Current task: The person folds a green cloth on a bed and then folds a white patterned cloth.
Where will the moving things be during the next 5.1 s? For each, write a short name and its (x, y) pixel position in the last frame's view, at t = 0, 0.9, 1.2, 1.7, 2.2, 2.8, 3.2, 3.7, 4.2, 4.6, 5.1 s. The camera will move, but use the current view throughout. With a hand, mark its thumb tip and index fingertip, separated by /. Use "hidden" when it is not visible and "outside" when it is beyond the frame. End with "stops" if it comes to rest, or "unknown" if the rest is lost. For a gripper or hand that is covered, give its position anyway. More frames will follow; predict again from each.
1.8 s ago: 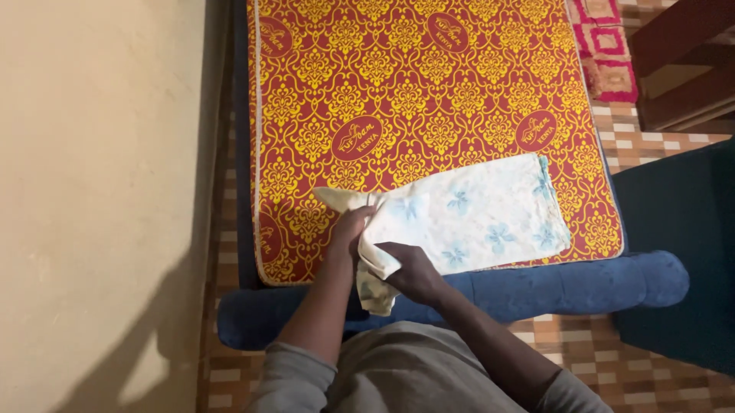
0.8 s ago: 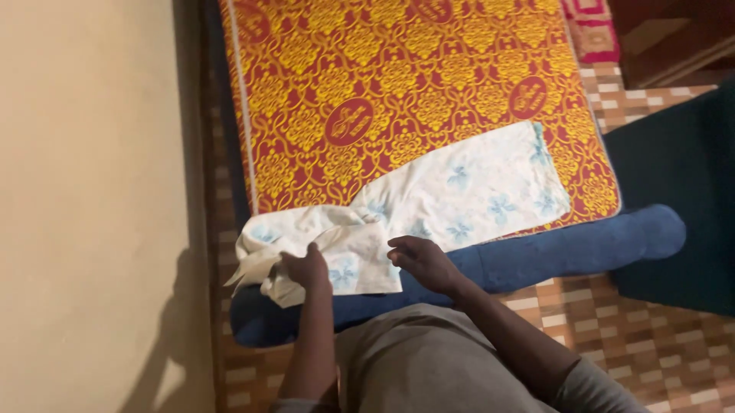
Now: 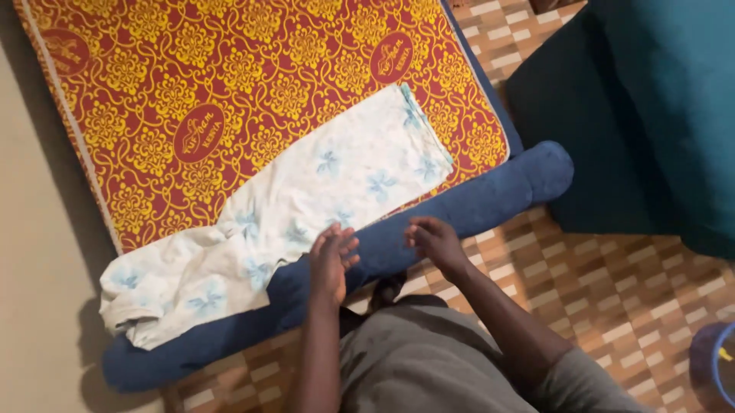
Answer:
white sheet with blue flowers: (293, 212) (293, 212) (293, 212) (311, 199) (369, 166) (343, 190) (343, 190) (343, 190) (343, 190) (343, 190) (310, 191)
left hand: (335, 230)/(338, 224) (357, 149)/(356, 153) (414, 119)/(409, 130) (425, 110)/(416, 121) (479, 96)/(470, 107) (459, 131)/(448, 140) (349, 212)/(349, 212) (236, 274)/(245, 270) (207, 301)/(219, 296) (166, 337)/(173, 334) (97, 318)/(105, 323)
right hand: (414, 227)/(409, 225) (490, 145)/(486, 149) (471, 134)/(470, 141) (452, 106)/(451, 117) (596, 78)/(595, 85) (468, 153)/(467, 153) (411, 169)/(408, 172) (320, 217)/(320, 214) (263, 228)/(266, 226) (201, 227)/(207, 222) (126, 250)/(119, 232)

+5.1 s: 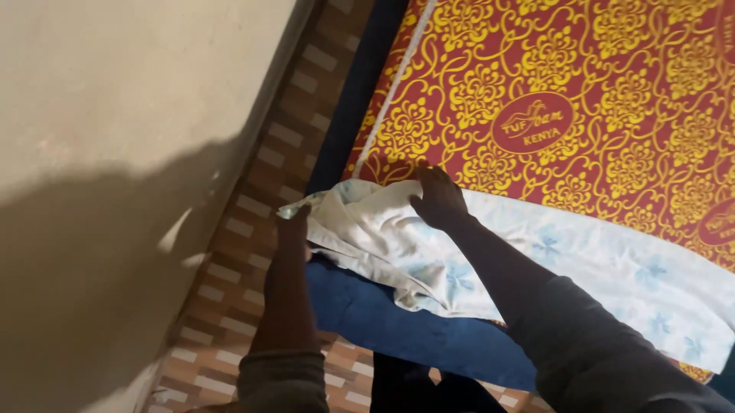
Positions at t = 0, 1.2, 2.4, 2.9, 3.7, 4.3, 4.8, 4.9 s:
white sheet with blue flowers: (523, 247) (502, 278) (491, 215) (497, 206) (481, 225) (503, 229) (493, 223) (500, 228)
left hand: (309, 207)/(299, 205) (377, 222)/(370, 177) (311, 210)/(316, 213) (302, 173)/(301, 170) (270, 194)/(275, 187) (433, 210)/(444, 214) (418, 221)/(412, 219) (391, 225)/(385, 226)
right hand: (409, 199)/(415, 171) (407, 301)/(377, 281) (422, 250)/(429, 237) (419, 239)/(431, 212) (546, 166)/(531, 165) (466, 221)/(455, 225) (545, 208)/(527, 212) (605, 190)/(586, 195)

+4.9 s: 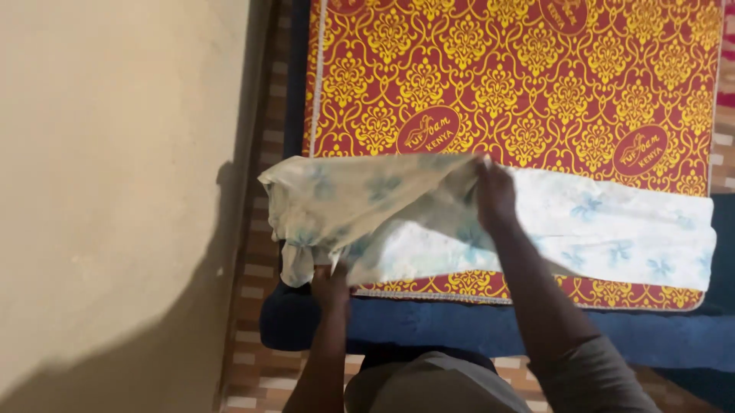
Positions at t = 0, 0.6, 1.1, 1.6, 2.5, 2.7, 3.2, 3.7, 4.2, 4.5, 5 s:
white sheet with blue flowers: (459, 224) (480, 229) (487, 220) (506, 197) (490, 182) (460, 160) (454, 157) (456, 16) (420, 34) (416, 45) (436, 23)
left hand: (344, 260)/(341, 264) (408, 208)/(426, 215) (431, 161)/(446, 158) (416, 127)/(431, 124) (514, 145)/(525, 158) (511, 121)/(505, 132) (497, 59)/(477, 72) (428, 133)/(419, 140) (389, 173)/(397, 179) (362, 149)/(373, 152) (390, 163)/(397, 171)
right hand: (480, 157)/(472, 167) (423, 258)/(421, 256) (536, 253)/(504, 254) (626, 210)/(583, 183) (551, 136)/(526, 144) (537, 122)/(527, 121) (530, 43)/(518, 47) outside (484, 165)/(471, 168) (501, 166)/(488, 171) (435, 132)/(419, 143)

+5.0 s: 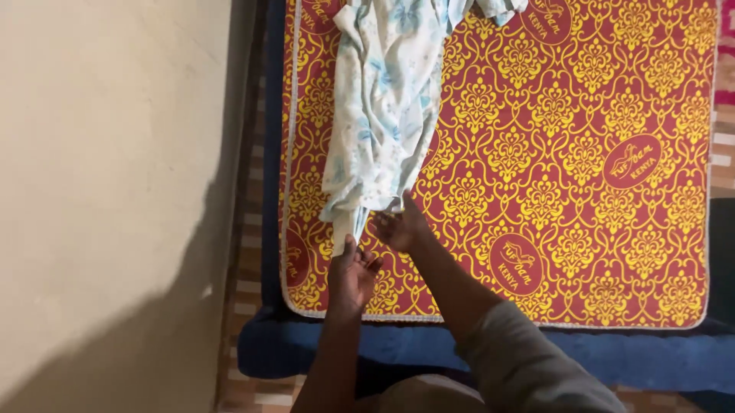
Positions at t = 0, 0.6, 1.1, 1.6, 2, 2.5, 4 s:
white sheet with blue flowers: (388, 92) (440, 84) (454, 77) (460, 140) (457, 153) (380, 179) (465, 246)
left hand: (344, 240)/(352, 247) (360, 209)/(379, 200) (337, 231)/(362, 216) (320, 238)/(338, 222) (305, 219)/(331, 207) (171, 326)/(192, 308) (440, 367)/(443, 359)
right hand: (403, 195)/(388, 206) (447, 260)/(425, 247) (490, 145)/(462, 135) (542, 290)/(540, 268) (524, 265)/(502, 252) (427, 253)/(419, 245) (725, 298)/(681, 270)

